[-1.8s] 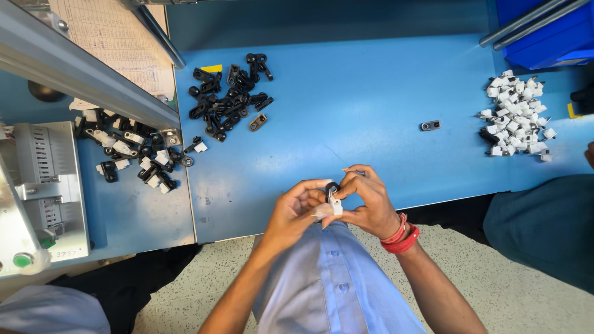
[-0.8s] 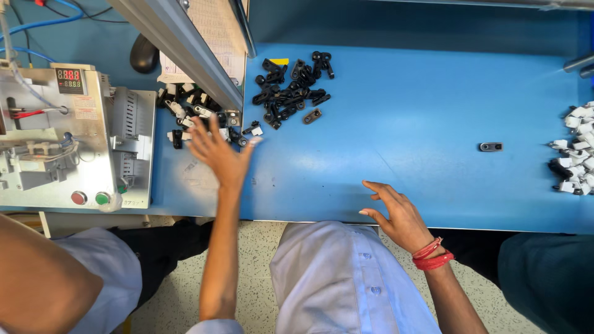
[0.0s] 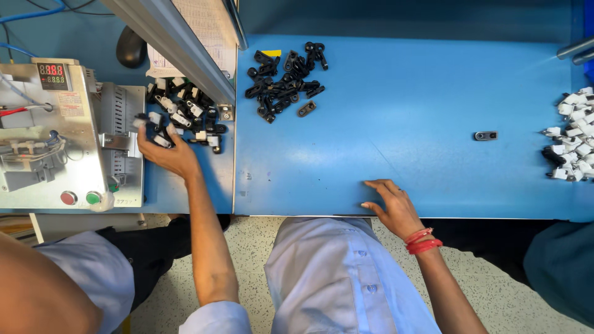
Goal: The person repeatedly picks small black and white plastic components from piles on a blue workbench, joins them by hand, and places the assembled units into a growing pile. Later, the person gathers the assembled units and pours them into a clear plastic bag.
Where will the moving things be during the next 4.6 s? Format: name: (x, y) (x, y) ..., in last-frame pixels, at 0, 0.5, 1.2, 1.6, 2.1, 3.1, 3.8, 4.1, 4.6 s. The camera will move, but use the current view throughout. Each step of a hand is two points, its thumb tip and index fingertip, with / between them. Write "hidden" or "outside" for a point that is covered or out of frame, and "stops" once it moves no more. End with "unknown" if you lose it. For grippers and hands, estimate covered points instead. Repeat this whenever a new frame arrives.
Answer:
pile of white plastic components: (574, 135) (574, 135) (574, 135) (574, 135) (574, 135) (360, 154) (358, 154) (349, 155) (347, 152)
black oval plastic component: (485, 135) (485, 135) (485, 135) (485, 135) (485, 135) (485, 135) (394, 198) hidden hidden
black plastic component: (552, 157) (552, 157) (552, 157) (552, 157) (552, 157) (552, 157) (552, 157) (497, 196) (513, 187)
left hand: (169, 127)/(140, 129) (334, 137)/(320, 119) (427, 146)/(426, 133) (415, 144)/(415, 125) (397, 133)/(385, 115) (363, 149)/(371, 129) (374, 145)/(384, 127) (351, 145)/(358, 129) (299, 195)/(301, 185)
right hand: (363, 206)/(366, 182) (367, 193)/(372, 176) (513, 171)/(535, 178) (474, 129)/(471, 127) (443, 118)/(445, 98) (430, 139)/(428, 127) (410, 198)/(414, 190) (498, 198)/(505, 191) (528, 187)/(534, 181)

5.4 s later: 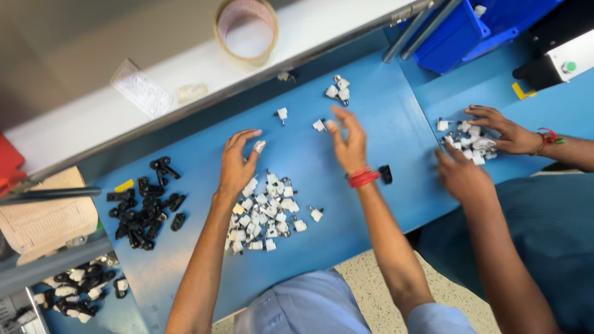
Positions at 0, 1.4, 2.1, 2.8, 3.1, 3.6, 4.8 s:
pile of white plastic components: (265, 213) (268, 225) (248, 240) (237, 259) (247, 232) (326, 246) (326, 246)
left hand: (262, 145)/(259, 132) (258, 194)/(252, 174) (197, 258)/(191, 242) (196, 265)/(186, 251) (214, 223)/(208, 209) (254, 213)/(260, 211) (309, 117)/(308, 96)
right hand: (330, 124)/(334, 110) (305, 229)/(317, 208) (265, 226)/(260, 213) (246, 260)/(243, 254) (356, 243)/(351, 238) outside (422, 289)/(418, 283)

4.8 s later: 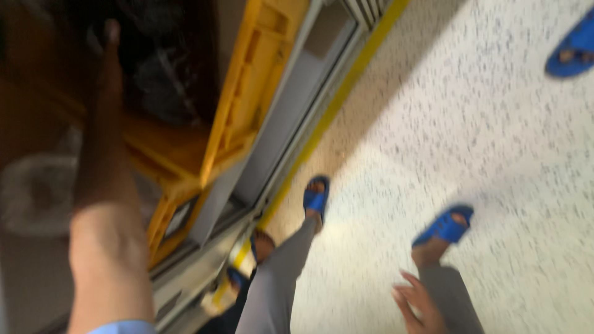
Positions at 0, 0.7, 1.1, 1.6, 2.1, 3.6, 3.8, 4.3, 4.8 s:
clear plastic bag of black components: (162, 65) (162, 65) (313, 111) (237, 295) outside outside outside hidden hidden
left hand: (112, 40)/(62, 8) (172, 57)/(151, 36) (247, 141)/(243, 125) outside outside unknown
right hand: (388, 292)/(392, 278) (384, 297)/(391, 286) (328, 253)/(332, 229) (283, 260)/(280, 228) outside outside/(2, 166) outside unknown

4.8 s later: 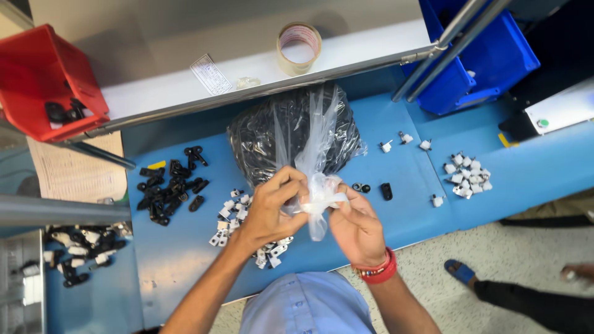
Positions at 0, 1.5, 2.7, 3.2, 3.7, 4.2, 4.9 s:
clear plastic bag of black components: (294, 137) (293, 145) (278, 158) (283, 161) (276, 159) (277, 163) (281, 178)
left hand: (306, 212)/(300, 201) (210, 221)/(202, 217) (145, 196)/(161, 196) (282, 258)/(280, 228) (178, 222)/(164, 210) (177, 176)/(199, 189) (245, 205)/(255, 191)
right hand: (344, 201)/(331, 191) (350, 176)/(369, 167) (426, 191)/(410, 182) (323, 207)/(313, 214) (401, 198)/(406, 179) (360, 184)/(352, 174) (334, 186)/(328, 190)

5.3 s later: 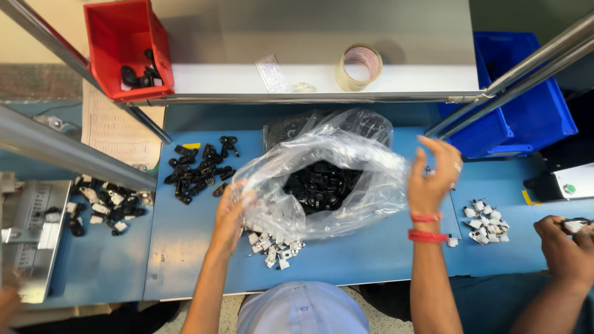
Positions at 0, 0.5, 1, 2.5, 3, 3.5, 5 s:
clear plastic bag of black components: (323, 174) (318, 174) (335, 171) (329, 156) (326, 160) (332, 161) (325, 152)
small translucent plastic scrap: (303, 88) (347, 67) (553, 70) (448, 81) stops
left hand: (251, 197)/(251, 185) (246, 214)/(253, 203) unknown
right hand: (409, 154)/(412, 147) (354, 71)/(357, 57) (544, 82)/(555, 79) (388, 183)/(377, 188) (384, 190)/(383, 187) (412, 201)/(394, 199) (398, 178)/(391, 179)

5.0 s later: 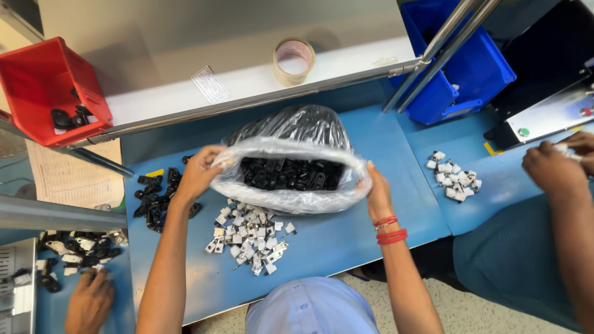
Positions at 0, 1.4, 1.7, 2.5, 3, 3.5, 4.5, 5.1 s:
clear plastic bag of black components: (291, 161) (285, 177) (293, 172) (290, 164) (291, 170) (295, 163) (288, 183) (285, 181)
left hand: (224, 165)/(225, 163) (224, 213)/(232, 208) (220, 200)/(233, 198) (244, 119)/(247, 130) (243, 137)/(241, 155) (237, 191)/(232, 187) (221, 191)/(227, 203) (261, 149)/(261, 143)
right hand: (369, 166)/(363, 169) (348, 185)/(350, 182) (364, 188)/(356, 182) (353, 131)/(346, 143) (350, 171)/(342, 174) (350, 189)/(354, 191) (347, 187)/(343, 193) (328, 137)/(331, 149)

